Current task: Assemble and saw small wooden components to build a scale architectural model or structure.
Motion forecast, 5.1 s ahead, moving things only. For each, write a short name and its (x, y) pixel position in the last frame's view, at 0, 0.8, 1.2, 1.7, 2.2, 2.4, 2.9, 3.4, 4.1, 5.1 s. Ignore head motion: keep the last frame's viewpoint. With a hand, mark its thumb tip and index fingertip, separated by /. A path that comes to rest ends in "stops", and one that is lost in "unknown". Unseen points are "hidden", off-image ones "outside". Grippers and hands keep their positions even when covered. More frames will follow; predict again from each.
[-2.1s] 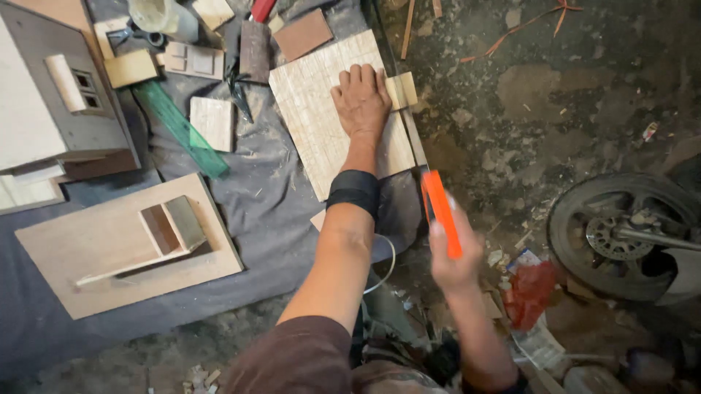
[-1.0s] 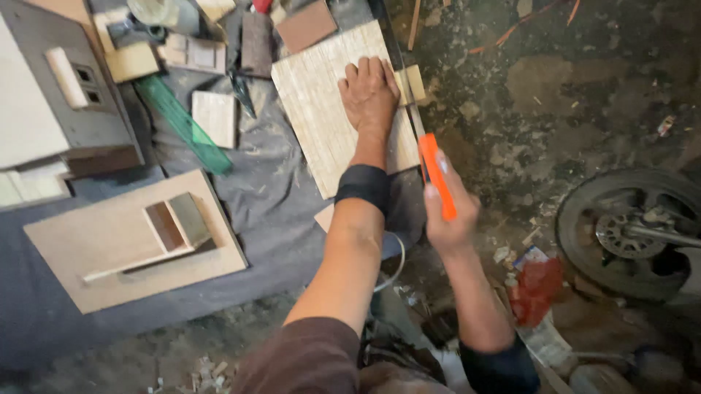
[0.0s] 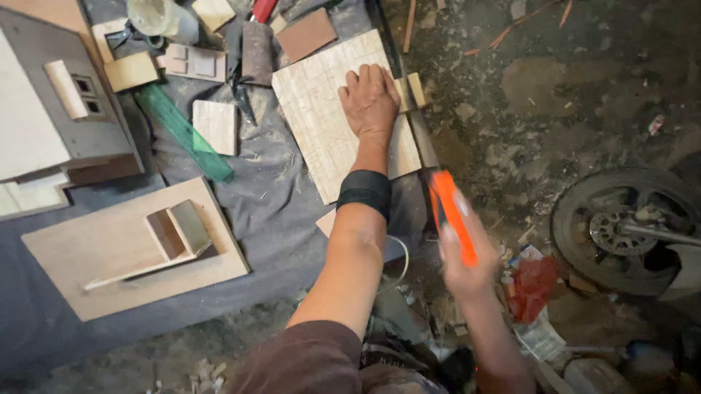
hand saw with orange handle: (440, 175) (431, 128) (428, 101) (435, 136) (438, 163) (432, 137) (426, 114) (414, 71) (453, 183) (443, 147)
left hand: (384, 66)/(380, 74) (388, 67)/(383, 74) (387, 61)/(383, 68) (390, 68)/(385, 74) (385, 66)/(381, 71) (386, 70)/(380, 75) (385, 62)/(381, 68) (389, 65)/(381, 66) (383, 68)/(379, 73) (388, 58)/(383, 60)
right hand: (450, 228)/(456, 196) (438, 178)/(447, 151) (436, 148)/(441, 117) (446, 189)/(453, 158) (450, 220)/(456, 189) (442, 186)/(449, 160) (435, 166)/(440, 143) (421, 116)/(425, 86) (461, 228)/(466, 196) (452, 196)/(460, 166)

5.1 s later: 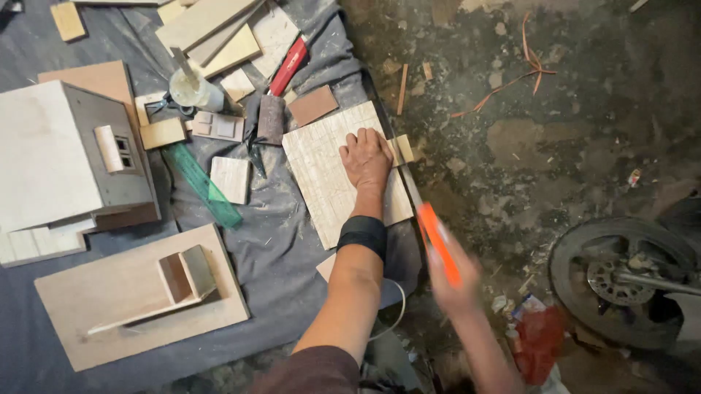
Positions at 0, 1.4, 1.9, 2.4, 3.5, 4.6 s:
hand saw with orange handle: (425, 207) (422, 201) (415, 194) (409, 162) (405, 165) (439, 231)
right hand: (436, 250)/(440, 223) (432, 242)/(437, 218) (422, 236)/(427, 214) (419, 205)/(422, 184) (415, 210)/(418, 186) (450, 276)/(450, 248)

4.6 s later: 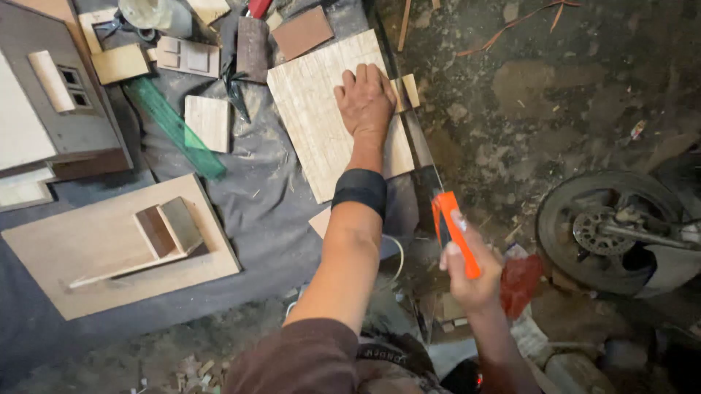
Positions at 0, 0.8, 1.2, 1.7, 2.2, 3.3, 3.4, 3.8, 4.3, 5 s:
hand saw with orange handle: (446, 197) (418, 138) (408, 103) (417, 116) (417, 110) (444, 168) (427, 141) (439, 184) (435, 176) (415, 109)
left hand: (380, 83)/(375, 86) (385, 77)/(379, 81) (378, 72)/(372, 75) (383, 80)/(377, 85) (384, 81)/(378, 84) (383, 67)/(376, 68) (380, 64)/(374, 64) (381, 74)/(375, 79) (382, 73)/(376, 76) (383, 70)/(375, 73)
right hand: (454, 246)/(456, 216) (424, 190)/(428, 165) (413, 152)/(417, 125) (423, 156)/(427, 132) (422, 155)/(427, 131) (451, 218)/(455, 187) (433, 183)/(435, 158) (445, 222)/(449, 194) (442, 224)/(445, 197) (419, 153)/(425, 128)

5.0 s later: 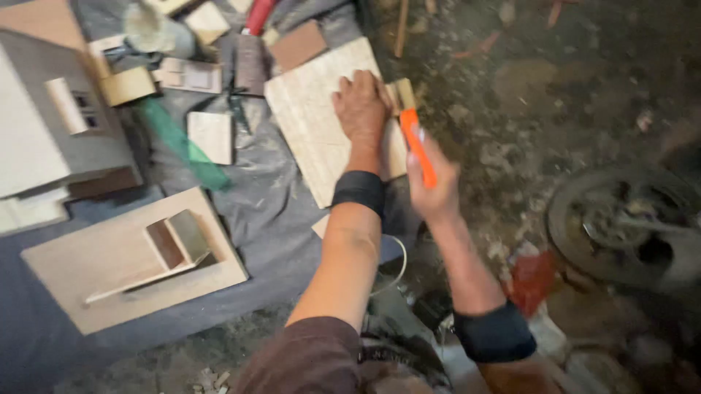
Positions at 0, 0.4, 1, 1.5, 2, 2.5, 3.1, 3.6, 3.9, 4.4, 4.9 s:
hand saw with orange handle: (407, 114) (402, 101) (414, 130) (418, 165) (432, 172) (435, 175) (416, 129) (416, 124) (439, 182) (437, 166) (414, 95)
left hand: (376, 77)/(369, 81) (378, 91)/(370, 92) (377, 82)/(371, 85) (374, 81)/(368, 85) (374, 67)/(365, 70) (377, 77)/(370, 82) (377, 80)/(369, 83) (377, 72)/(370, 76) (379, 74)/(372, 78) (379, 81)/(372, 84) (382, 71)/(374, 71)
right hand: (414, 157)/(418, 132) (405, 146)/(409, 121) (422, 177)/(425, 150) (426, 211)/(431, 185) (441, 220)/(444, 190) (443, 223)/(446, 194) (423, 171)/(426, 148) (423, 168)/(427, 147) (446, 231)/(451, 201) (441, 208)/(446, 178) (418, 134)/(423, 107)

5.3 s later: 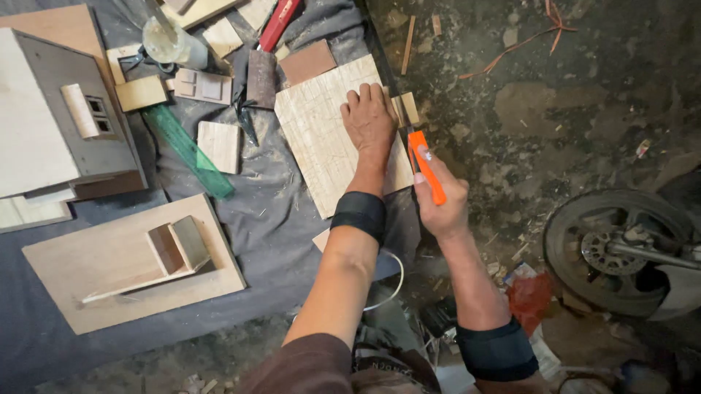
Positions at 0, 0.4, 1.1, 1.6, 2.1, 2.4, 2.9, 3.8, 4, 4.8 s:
hand saw with orange handle: (416, 136) (443, 192) (412, 121) (416, 117) (422, 129) (422, 133) (417, 132) (402, 108) (436, 177) (416, 127)
left hand: (384, 93)/(378, 99) (383, 90)/(378, 98) (393, 110)/(385, 108) (385, 93)/(378, 96) (382, 83)/(377, 88) (384, 93)/(378, 97) (380, 96)/(375, 103) (377, 93)/(371, 97) (380, 95)/(375, 100) (382, 96)/(375, 99)
right hand: (420, 175)/(424, 151) (448, 233)/(453, 206) (424, 180)/(423, 168) (422, 165)/(424, 145) (426, 158)/(429, 136) (425, 173)/(430, 150) (424, 173)/(428, 150) (407, 140)/(405, 120) (438, 219)/(444, 190) (420, 163)/(420, 143)

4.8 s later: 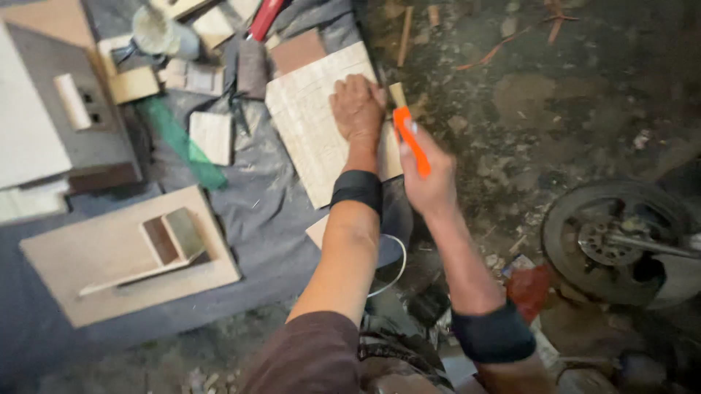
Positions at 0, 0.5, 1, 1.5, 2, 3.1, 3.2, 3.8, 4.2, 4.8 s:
hand saw with orange handle: (401, 113) (401, 116) (410, 154) (399, 107) (415, 162) (400, 102) (396, 108) (402, 116) (430, 178) (427, 169)
right hand: (405, 149)/(406, 129) (404, 155)/(411, 130) (414, 196)/(418, 170) (404, 146)/(409, 121) (424, 211)/(431, 184) (405, 134)/(408, 111) (407, 153)/(412, 131) (403, 137)/(405, 116) (439, 217)/(446, 190) (433, 212)/(440, 186)

